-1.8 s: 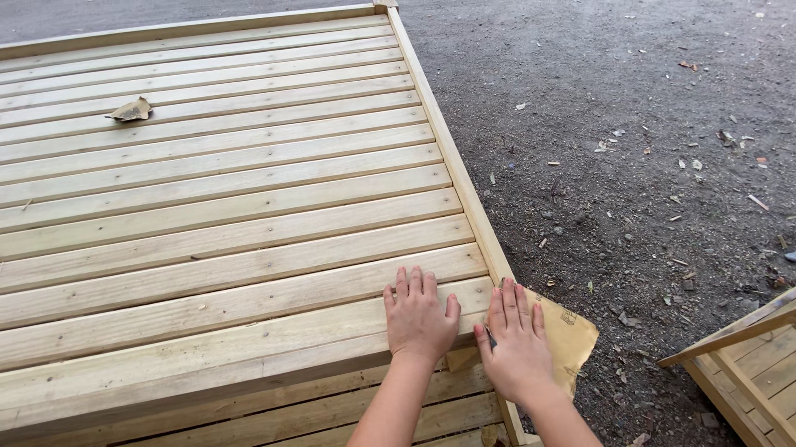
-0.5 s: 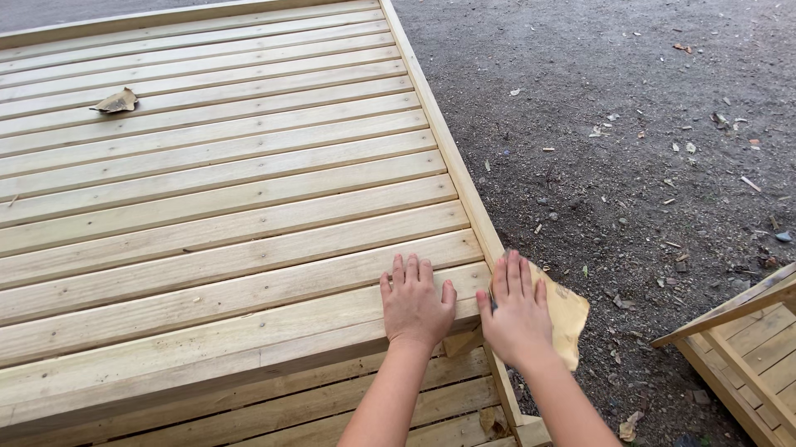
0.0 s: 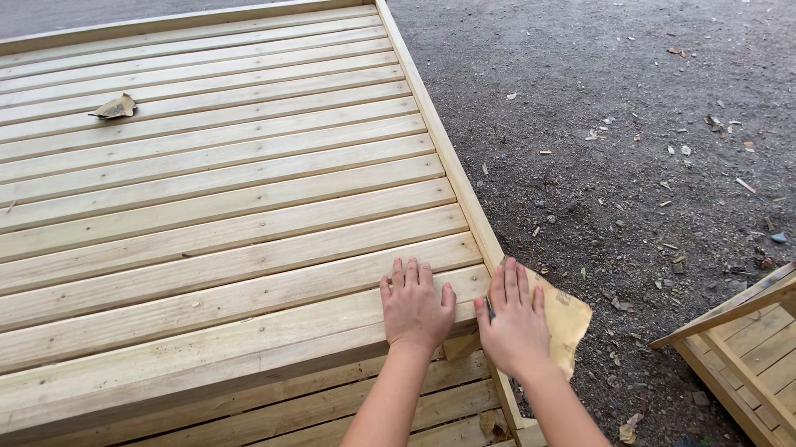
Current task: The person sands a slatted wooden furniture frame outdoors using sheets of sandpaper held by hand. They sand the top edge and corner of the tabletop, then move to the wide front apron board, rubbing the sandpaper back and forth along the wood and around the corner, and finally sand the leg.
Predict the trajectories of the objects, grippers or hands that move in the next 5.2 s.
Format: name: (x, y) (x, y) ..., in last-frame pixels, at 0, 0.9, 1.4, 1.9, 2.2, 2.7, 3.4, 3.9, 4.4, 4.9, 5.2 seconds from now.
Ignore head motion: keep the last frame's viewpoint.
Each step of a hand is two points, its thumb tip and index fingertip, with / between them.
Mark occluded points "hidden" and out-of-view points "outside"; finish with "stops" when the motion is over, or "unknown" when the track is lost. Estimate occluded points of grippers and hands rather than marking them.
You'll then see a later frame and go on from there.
tan-backed sandpaper sheet: (556, 318) (547, 294) (548, 291) (547, 294) (549, 325) (557, 322) (550, 290) (547, 287) (528, 312) (535, 317) (520, 334)
right hand: (478, 293)/(501, 258) (476, 272)/(502, 244) (477, 267)/(504, 239) (477, 266)/(506, 239) (475, 296)/(503, 262) (484, 290)/(512, 258) (484, 264)/(508, 236) (479, 266)/(504, 238) (528, 278)/(504, 273) (544, 280)/(510, 279) (539, 287)/(508, 282)

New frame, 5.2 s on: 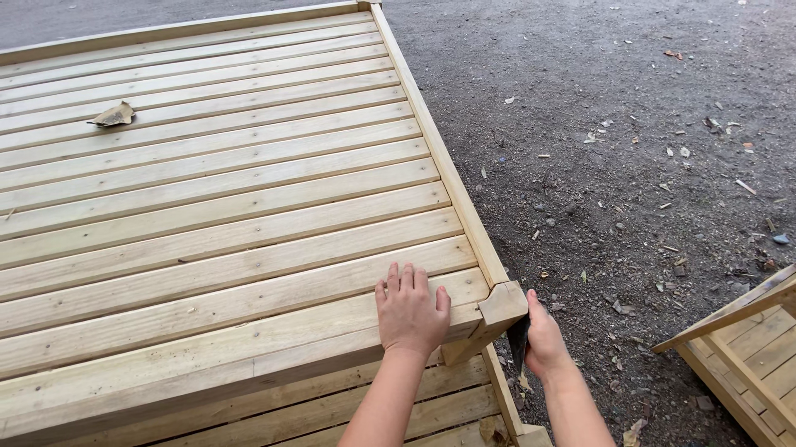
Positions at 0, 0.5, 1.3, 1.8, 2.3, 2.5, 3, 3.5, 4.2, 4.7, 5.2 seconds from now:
tan-backed sandpaper sheet: (519, 338) (527, 302) (426, 332) (417, 370) (444, 321) (390, 342) (375, 360) (466, 337) (412, 351) (505, 336) (522, 322)
left hand: (440, 289)/(416, 269) (439, 286)/(416, 267) (370, 311)/(363, 277) (334, 319)/(331, 289) (332, 308)/(333, 285) (326, 307)/(330, 286) (323, 301)/(330, 283) (309, 306)/(304, 286) stops
right hand: (537, 290)/(506, 285) (542, 292)/(513, 274) (426, 315)/(469, 311) (376, 318)/(413, 298) (431, 303)/(473, 293) (363, 322)/(400, 298) (323, 332)/(352, 297) (417, 298)/(447, 279) (361, 326)/(389, 292) (458, 295)/(484, 276) (464, 297)/(475, 279)

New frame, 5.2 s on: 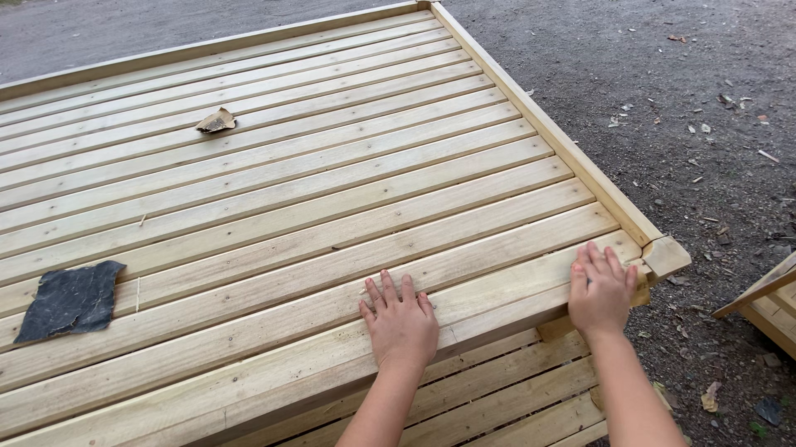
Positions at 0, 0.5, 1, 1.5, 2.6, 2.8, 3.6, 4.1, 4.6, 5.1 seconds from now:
tan-backed sandpaper sheet: (629, 288) (574, 310) (494, 316) (518, 311) (521, 330) (595, 302) (551, 298) (585, 273) (495, 261) (510, 217)
left hand: (422, 296)/(401, 275) (420, 295)/(399, 275) (426, 293)/(406, 272) (426, 295)/(406, 274) (491, 296)/(475, 263) (489, 298)/(472, 265) (423, 304)/(409, 291) (416, 296)/(409, 302) (420, 266)/(413, 276) (422, 238)/(409, 229)
right hand: (565, 271)/(567, 254) (523, 293)/(544, 265) (476, 313)/(504, 282) (518, 308)/(559, 307) (531, 306)/(566, 306) (587, 292)/(615, 294) (529, 293)/(567, 269) (548, 276)/(590, 258) (441, 281)/(461, 250) (442, 244)/(448, 213)

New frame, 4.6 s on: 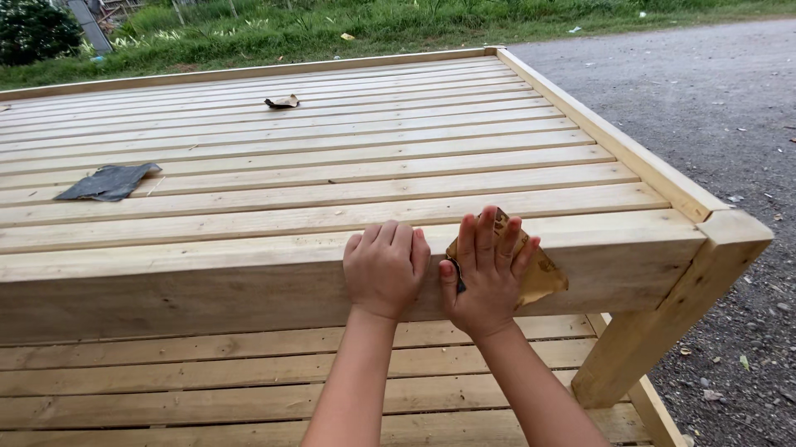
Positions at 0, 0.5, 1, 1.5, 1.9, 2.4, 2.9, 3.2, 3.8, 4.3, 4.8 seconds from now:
tan-backed sandpaper sheet: (512, 261) (531, 200) (513, 258) (511, 276) (503, 280) (507, 251) (512, 258) (506, 267) (501, 221) (506, 252) (527, 246)
left hand: (417, 230)/(409, 244) (424, 198)/(413, 189) (419, 223)/(403, 184) (414, 225)/(400, 186) (409, 227)/(397, 188) (410, 231)/(398, 191) (413, 231)/(403, 191) (413, 231)/(403, 191) (412, 234)/(402, 195) (406, 233)/(399, 195) (406, 233)/(395, 196)
right hand: (447, 277)/(472, 238) (452, 225)/(460, 185) (441, 257)/(449, 216) (437, 267)/(439, 229) (436, 271)/(444, 233) (436, 259)/(453, 218) (439, 252)/(446, 214) (435, 265)/(437, 230) (440, 246)/(450, 208) (449, 249)/(484, 212) (459, 230)/(495, 193)

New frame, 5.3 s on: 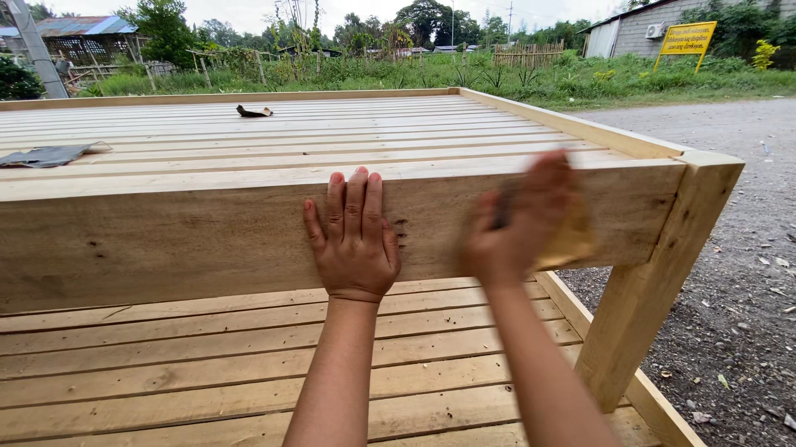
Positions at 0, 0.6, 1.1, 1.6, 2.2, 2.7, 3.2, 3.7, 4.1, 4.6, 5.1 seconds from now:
tan-backed sandpaper sheet: (553, 221) (491, 221) (549, 217) (603, 214) (536, 203) (612, 219) (654, 199) (544, 181) (564, 156) (657, 198) (631, 213)
right hand: (497, 195)/(553, 160) (427, 213)/(461, 166) (488, 194)/(540, 157) (555, 183)/(609, 153) (468, 188)/(501, 143) (552, 177)/(566, 157) (600, 163)/(608, 142) (437, 171)/(479, 145) (504, 177)/(467, 118) (591, 213)/(576, 148) (544, 197)/(593, 149)

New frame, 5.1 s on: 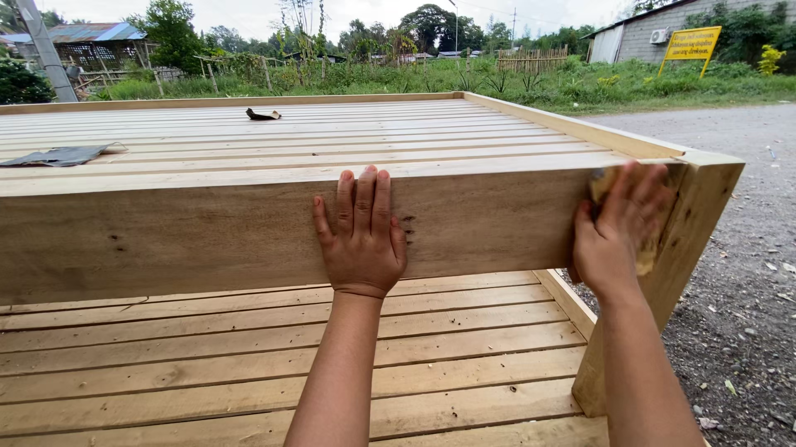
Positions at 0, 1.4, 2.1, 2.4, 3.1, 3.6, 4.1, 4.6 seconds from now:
tan-backed sandpaper sheet: (634, 214) (469, 202) (513, 192) (623, 228) (615, 250) (626, 238) (612, 267) (596, 268)
left hand: (389, 215)/(381, 170) (384, 217)/(376, 172) (381, 218)/(374, 173) (372, 219)/(366, 174) (470, 208)/(457, 166) (473, 211)/(459, 168) stops
right hand: (548, 198)/(596, 150) (411, 216)/(422, 171) (454, 194)/(485, 147) (565, 204)/(610, 165) (562, 226)/(584, 188) (573, 225)/(608, 191) (567, 255)/(606, 225) (554, 269)/(607, 260)

